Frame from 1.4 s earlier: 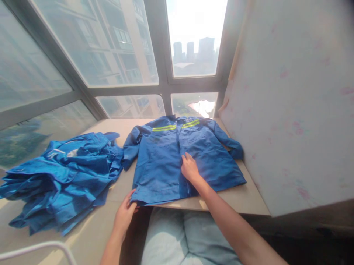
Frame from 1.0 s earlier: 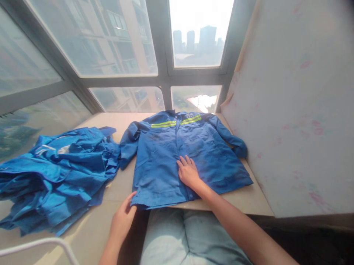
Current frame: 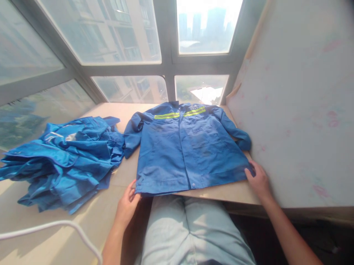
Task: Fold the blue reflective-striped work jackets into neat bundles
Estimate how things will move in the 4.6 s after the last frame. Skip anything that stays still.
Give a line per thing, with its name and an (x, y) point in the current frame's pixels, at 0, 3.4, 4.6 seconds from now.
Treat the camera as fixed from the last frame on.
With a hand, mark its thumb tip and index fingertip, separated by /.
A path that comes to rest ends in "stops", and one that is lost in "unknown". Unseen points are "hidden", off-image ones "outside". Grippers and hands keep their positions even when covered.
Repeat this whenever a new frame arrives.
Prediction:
blue work jacket with yellow reflective stripes: (183, 146) (180, 147) (174, 144)
left hand: (142, 193)/(137, 181) (124, 193)/(127, 190) (177, 160)/(176, 150)
right hand: (248, 169)/(248, 161) (247, 181)/(244, 176) (190, 162)/(188, 153)

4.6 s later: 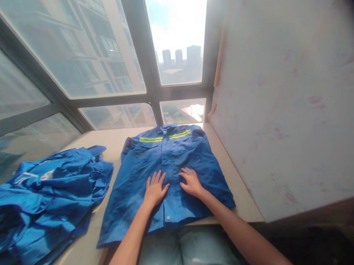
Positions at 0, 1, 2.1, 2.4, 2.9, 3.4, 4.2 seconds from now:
left hand: (167, 184)/(166, 173) (177, 189)/(179, 178) (168, 185)/(168, 177) (169, 177)/(163, 171) (193, 169)/(198, 165) (187, 179)/(183, 174) (198, 196)/(192, 182)
right hand: (181, 185)/(178, 176) (206, 175)/(202, 172) (191, 187)/(187, 188) (213, 182)/(208, 178) (216, 181)/(211, 176) (218, 184)/(218, 177) (221, 188)/(219, 181)

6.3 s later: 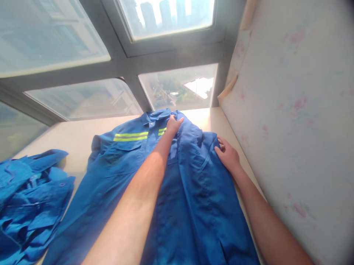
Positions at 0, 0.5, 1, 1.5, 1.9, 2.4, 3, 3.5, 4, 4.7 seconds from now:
blue work jacket with yellow reflective stripes: (155, 183) (155, 181) (155, 182) (148, 186) (146, 189) (146, 186) (146, 186) (145, 189) (146, 192) (146, 198)
left hand: (184, 117)/(178, 115) (179, 111)/(178, 112) (178, 121)/(174, 114) (199, 231)/(185, 204) outside/(194, 225) (212, 262)/(216, 224) (208, 251)/(201, 220) (208, 254)/(201, 222) (205, 254)/(201, 223) (127, 243)/(133, 225)
right hand: (216, 147)/(216, 137) (222, 143)/(218, 145) (223, 143)/(224, 137) (219, 144)/(222, 139) (222, 148)/(222, 139) (192, 159)/(186, 152) (177, 142)/(175, 136) (182, 147)/(177, 135) (179, 142)/(175, 140) (177, 154)/(175, 146)

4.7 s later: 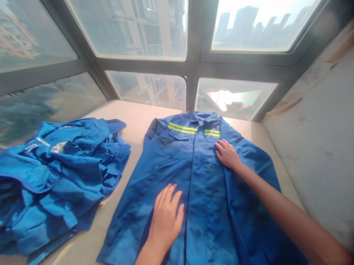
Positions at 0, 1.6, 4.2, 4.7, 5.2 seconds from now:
blue work jacket with yellow reflective stripes: (195, 177) hidden (207, 171) (205, 177) (208, 192)
right hand: (217, 151)/(214, 144) (228, 151)/(225, 142) (183, 126)/(186, 123) (200, 195)/(196, 189) (195, 228)/(181, 221)

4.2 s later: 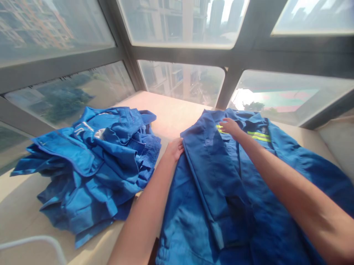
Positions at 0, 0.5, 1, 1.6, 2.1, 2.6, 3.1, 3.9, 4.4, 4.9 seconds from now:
blue work jacket with yellow reflective stripes: (243, 177) (241, 176) (241, 181) (237, 181) (237, 182) (233, 181) stops
left hand: (185, 139)/(184, 137) (217, 214)/(202, 193) (204, 225)/(195, 200) (187, 235)/(180, 208) (169, 253)/(169, 224) (163, 247)/(161, 222) (169, 241)/(160, 213) (215, 217)/(213, 196) (227, 220)/(222, 198) (268, 184)/(272, 167)
right hand: (218, 122)/(220, 120) (251, 207)/(242, 198) (259, 252)/(242, 239) (207, 248)/(197, 239) outside outside/(187, 262) (265, 244)/(257, 220) (296, 241)/(296, 221) (279, 260)/(276, 232) (267, 248)/(254, 241)

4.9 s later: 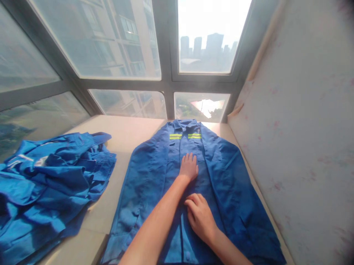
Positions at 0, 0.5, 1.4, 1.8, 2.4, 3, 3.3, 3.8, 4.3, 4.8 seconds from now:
left hand: (197, 166)/(197, 154) (191, 167)/(189, 156) (191, 168)/(188, 157) (190, 168)/(188, 157) (190, 169)/(188, 157) (190, 169)/(189, 157) (191, 169)/(189, 157) stops
right hand: (192, 207)/(184, 206) (190, 164)/(185, 162) (180, 137)/(179, 134) (181, 136)/(179, 135) (199, 125)/(201, 124) (196, 125)/(196, 125) (195, 123)/(195, 123) (197, 121)/(195, 120) (167, 132)/(167, 131) (168, 129)/(168, 128)

